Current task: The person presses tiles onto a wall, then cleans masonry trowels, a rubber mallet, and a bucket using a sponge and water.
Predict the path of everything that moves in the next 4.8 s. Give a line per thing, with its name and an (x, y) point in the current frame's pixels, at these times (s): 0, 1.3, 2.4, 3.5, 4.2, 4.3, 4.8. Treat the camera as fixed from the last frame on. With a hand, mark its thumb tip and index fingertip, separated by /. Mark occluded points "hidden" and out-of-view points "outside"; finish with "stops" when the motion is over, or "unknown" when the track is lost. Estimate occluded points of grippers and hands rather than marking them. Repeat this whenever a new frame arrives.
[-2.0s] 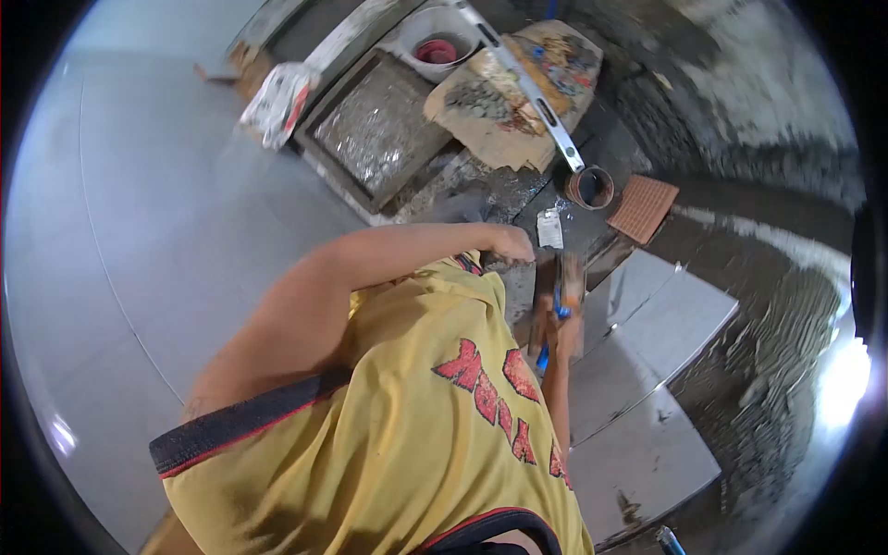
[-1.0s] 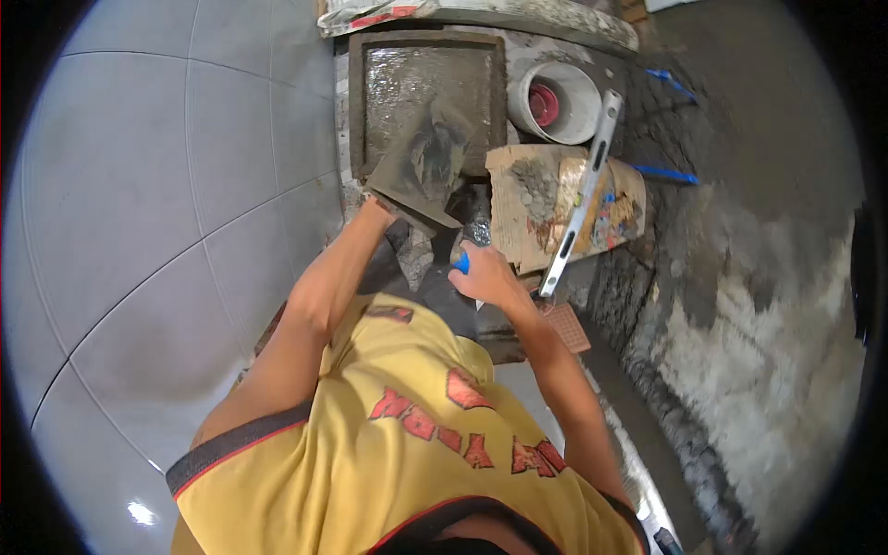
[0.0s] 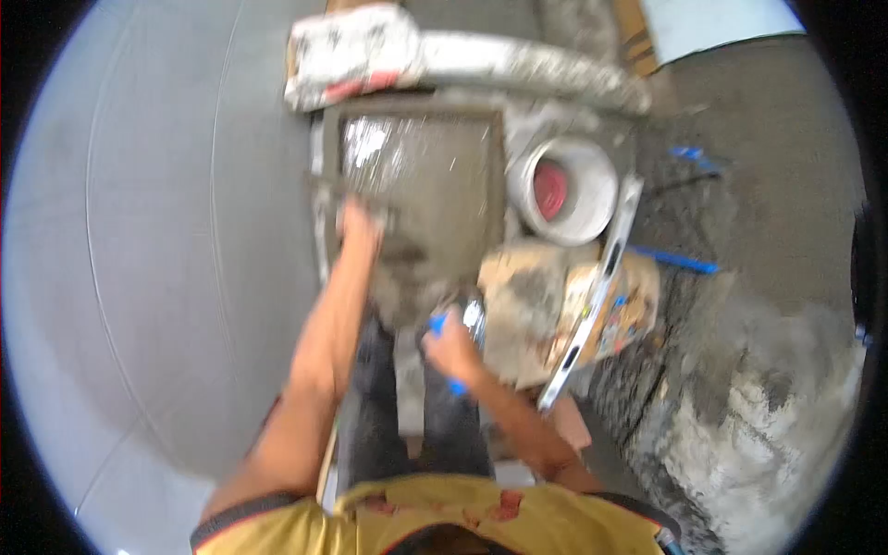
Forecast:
pointed trowel with blue handle: (438, 314) (418, 287) (454, 246) (433, 268) (390, 345) (396, 362) (393, 373)
rectangular orange finishing trowel: (358, 205) (371, 236) (375, 264) (366, 299) (378, 334) (381, 348) (391, 360)
small dirty bucket: (534, 403) (534, 403) (534, 403) (534, 403) (534, 403) (535, 400) (492, 406)
left hand: (359, 194)/(363, 188) (368, 239)/(368, 235) (372, 268)/(366, 258) (374, 292)/(370, 281) (397, 357)/(404, 347) (401, 373)/(407, 361) (406, 384)/(406, 372)
right hand: (428, 336)/(449, 315) (408, 304)/(418, 289) (450, 264)/(458, 258) (422, 274)/(435, 276) (519, 413)/(503, 407) (527, 407)/(513, 401) (493, 424)/(488, 422)

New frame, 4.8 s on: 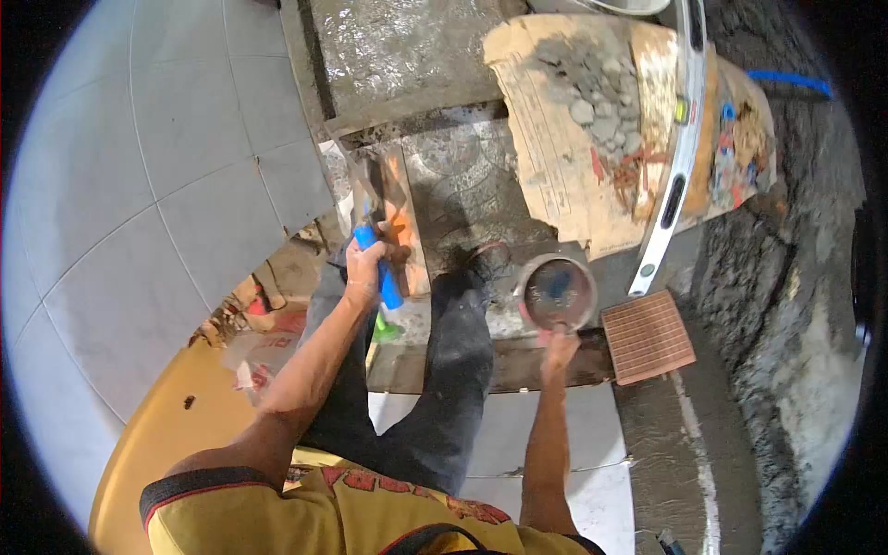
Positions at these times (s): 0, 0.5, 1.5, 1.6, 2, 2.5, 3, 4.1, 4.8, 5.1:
pointed trowel with blue handle: (365, 229) (298, 133) (327, 116) (338, 109) (366, 88) (378, 72) (360, 65) (365, 64) (374, 54) (359, 49)
rectangular orange finishing trowel: (390, 225) (344, 144) (320, 110) (323, 103) stops
small dirty bucket: (556, 293) (442, 168) (432, 148) stops
blue sponge: (556, 284) hidden hidden (435, 157) (439, 156) (410, 62) (376, 48) hidden (370, 50) (366, 30)
left hand: (387, 246)/(390, 227) (317, 141)/(314, 128) (343, 118)/(336, 120) (357, 114)/(351, 113) (376, 110)/(364, 90) (382, 95)/(379, 80) (360, 89)/(363, 74) (369, 84)/(365, 76) (375, 83)/(366, 59) (361, 76)/(352, 59)
right hand: (560, 323)/(553, 321) (469, 201)/(477, 199) (426, 141)/(440, 131) (435, 146)/(449, 137) (435, 147)/(439, 143) (402, 56)/(416, 51) (375, 50)/(379, 43) (421, 144)/(438, 136) (368, 44)/(370, 34) (373, 31)/(367, 23)

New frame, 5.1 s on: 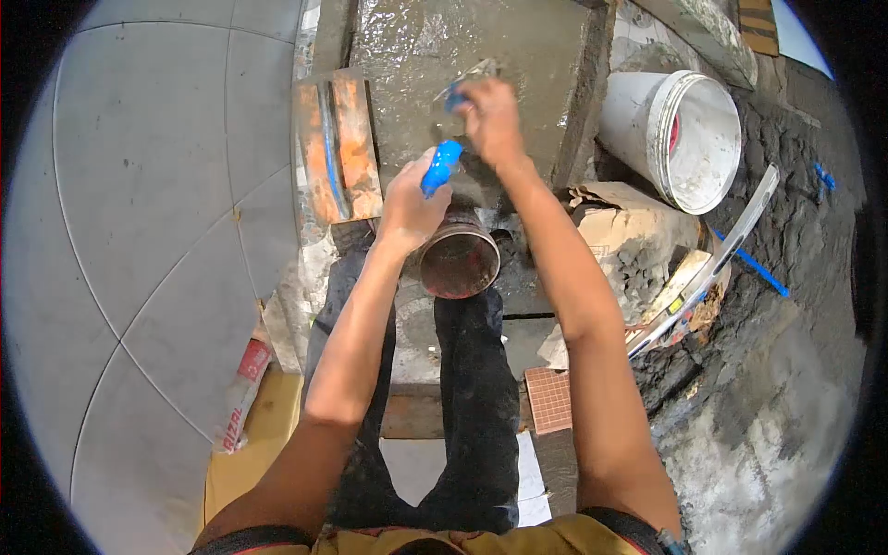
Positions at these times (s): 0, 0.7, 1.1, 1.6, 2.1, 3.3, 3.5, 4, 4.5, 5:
pointed trowel with blue handle: (452, 140) (446, 136) (455, 139) (461, 133) (463, 132) (459, 160) (446, 160) (468, 170) (450, 179) (369, 433)
blue sponge: (455, 97) (465, 158) (486, 121) (473, 122) (486, 128) (457, 114) (503, 71) (533, 101) (568, 88) (512, 116)
left hand: (444, 185)/(435, 147) (452, 167)/(435, 138) (417, 162)/(436, 174) (451, 161)/(459, 149) (433, 149)/(446, 161) (437, 207)/(450, 162) (427, 215)/(440, 165) (441, 231)/(462, 189) (434, 231)/(446, 191) (383, 463)/(381, 412)
right hand: (463, 104)/(462, 89) (466, 152)/(468, 134) (491, 98)/(499, 95) (471, 124)/(483, 112) (487, 135)/(504, 120) (471, 106)/(470, 98) (508, 54)/(500, 68) (514, 83)/(528, 77) (585, 58)/(559, 70) (490, 87)/(492, 99)

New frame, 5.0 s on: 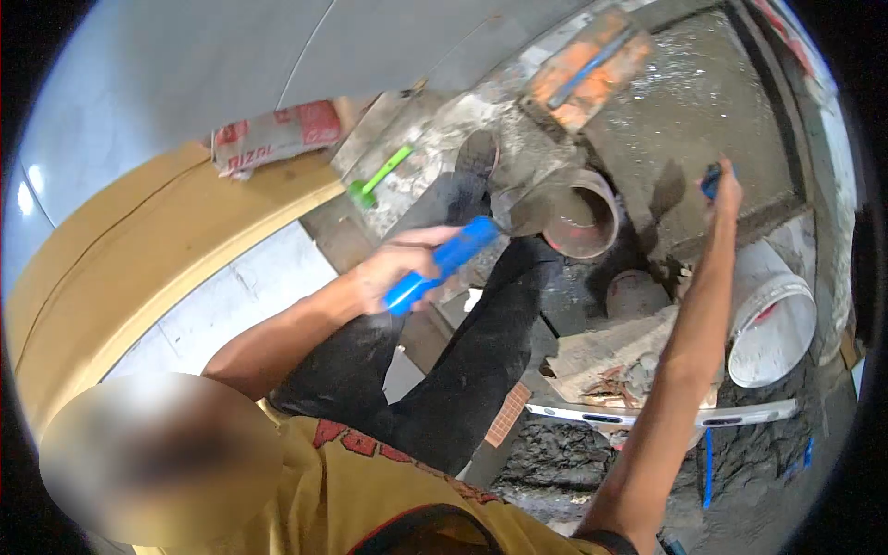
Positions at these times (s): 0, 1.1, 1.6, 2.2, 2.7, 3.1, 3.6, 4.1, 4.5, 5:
pointed trowel with blue handle: (486, 229) (394, 97) stops
blue sponge: (712, 182) (712, 186) (640, 199) (647, 180) (682, 209) (691, 223) (533, 229) (579, 224) (688, 230) (681, 211)
green rubber mallet: (377, 179) (389, 166) (385, 180) (517, 160) (605, 124) (547, 176) (457, 195) (510, 164) (552, 114) (582, 109)
left hand: (437, 275)/(471, 237) (389, 154)/(395, 169) (389, 184)/(391, 175) (530, 166)/(523, 150) (641, 123)/(632, 108) (564, 143)/(571, 157) (458, 156)/(464, 174) (518, 117)/(521, 138) (571, 78)/(571, 102) (593, 60)/(598, 95)
right hand: (720, 153)/(711, 160) (716, 175)/(729, 162) (668, 183)/(647, 175) (638, 183)/(663, 162) (683, 219)/(685, 209) (711, 225)/(697, 211) (549, 214)/(544, 214) (603, 212)/(594, 210) (715, 243)/(703, 223) (701, 214)/(689, 204)

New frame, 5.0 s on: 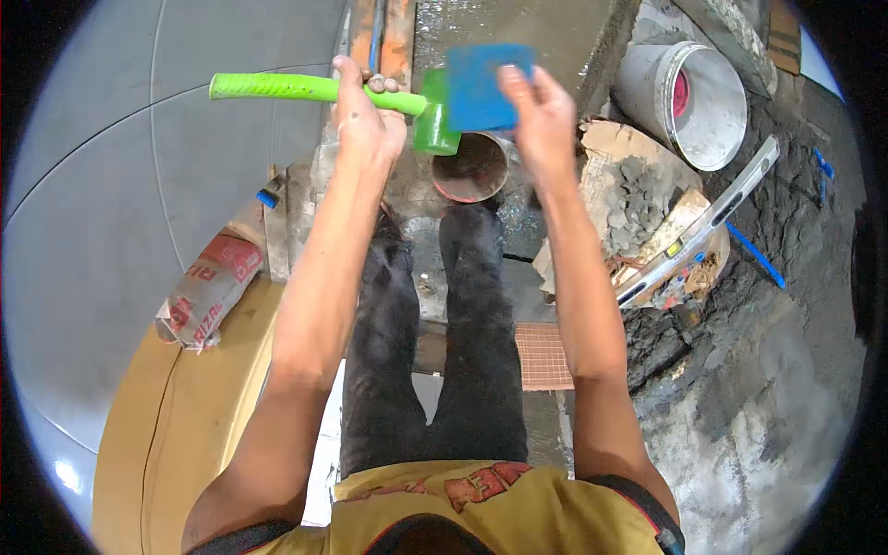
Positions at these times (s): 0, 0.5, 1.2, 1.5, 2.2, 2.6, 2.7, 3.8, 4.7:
blue sponge: (488, 87) (491, 109) (527, 81) (559, 126) (544, 56) (586, 67) (603, 61) (579, 133) (522, 246)
green rubber mallet: (361, 94) (381, 74) (456, 5) outside outside (420, 8) (418, 5) outside (425, 29)
left hand: (337, 56)/(363, 74) (367, 30)/(393, 52) (520, 4)/(504, 2) outside outside outside outside outside outside
right hand: (501, 73)/(493, 77) (501, 95)/(493, 100) (529, 76)/(539, 79) (568, 116)/(566, 122) (555, 45)/(565, 49) (594, 48)/(593, 54) (614, 48)/(602, 51) (593, 118)/(582, 126) (523, 227)/(529, 226)

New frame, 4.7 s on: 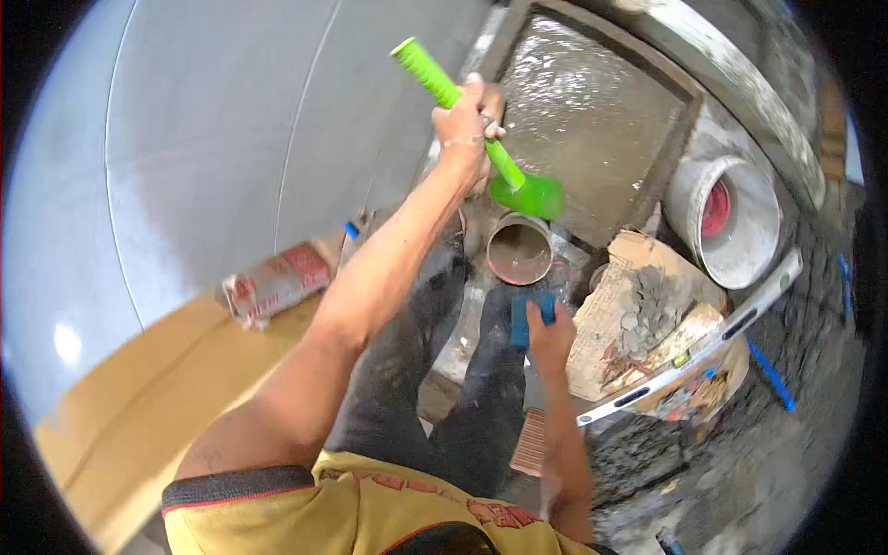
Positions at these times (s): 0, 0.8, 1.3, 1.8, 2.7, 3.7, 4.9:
rectangular orange finishing trowel: (519, 112) (519, 112) (519, 112) (524, 164) (498, 107) (494, 103) (511, 102)
blue sponge: (531, 319) (451, 322) (476, 303) hidden hidden (548, 126) (594, 89)
green rubber mallet: (486, 142) (317, 245) (345, 233) stops
left hand: (482, 78)/(482, 98) (322, 242)/(324, 233) (389, 260)/(391, 252) (479, 137)/(477, 137) (504, 122)/(505, 122) (504, 128)/(507, 129) (522, 123)/(521, 109)
right hand: (534, 304)/(543, 306) (458, 314)/(459, 313) (479, 294)/(489, 290) (517, 241)/(532, 237) (516, 247)/(522, 254) (554, 132)/(558, 112) (593, 89)/(599, 81)

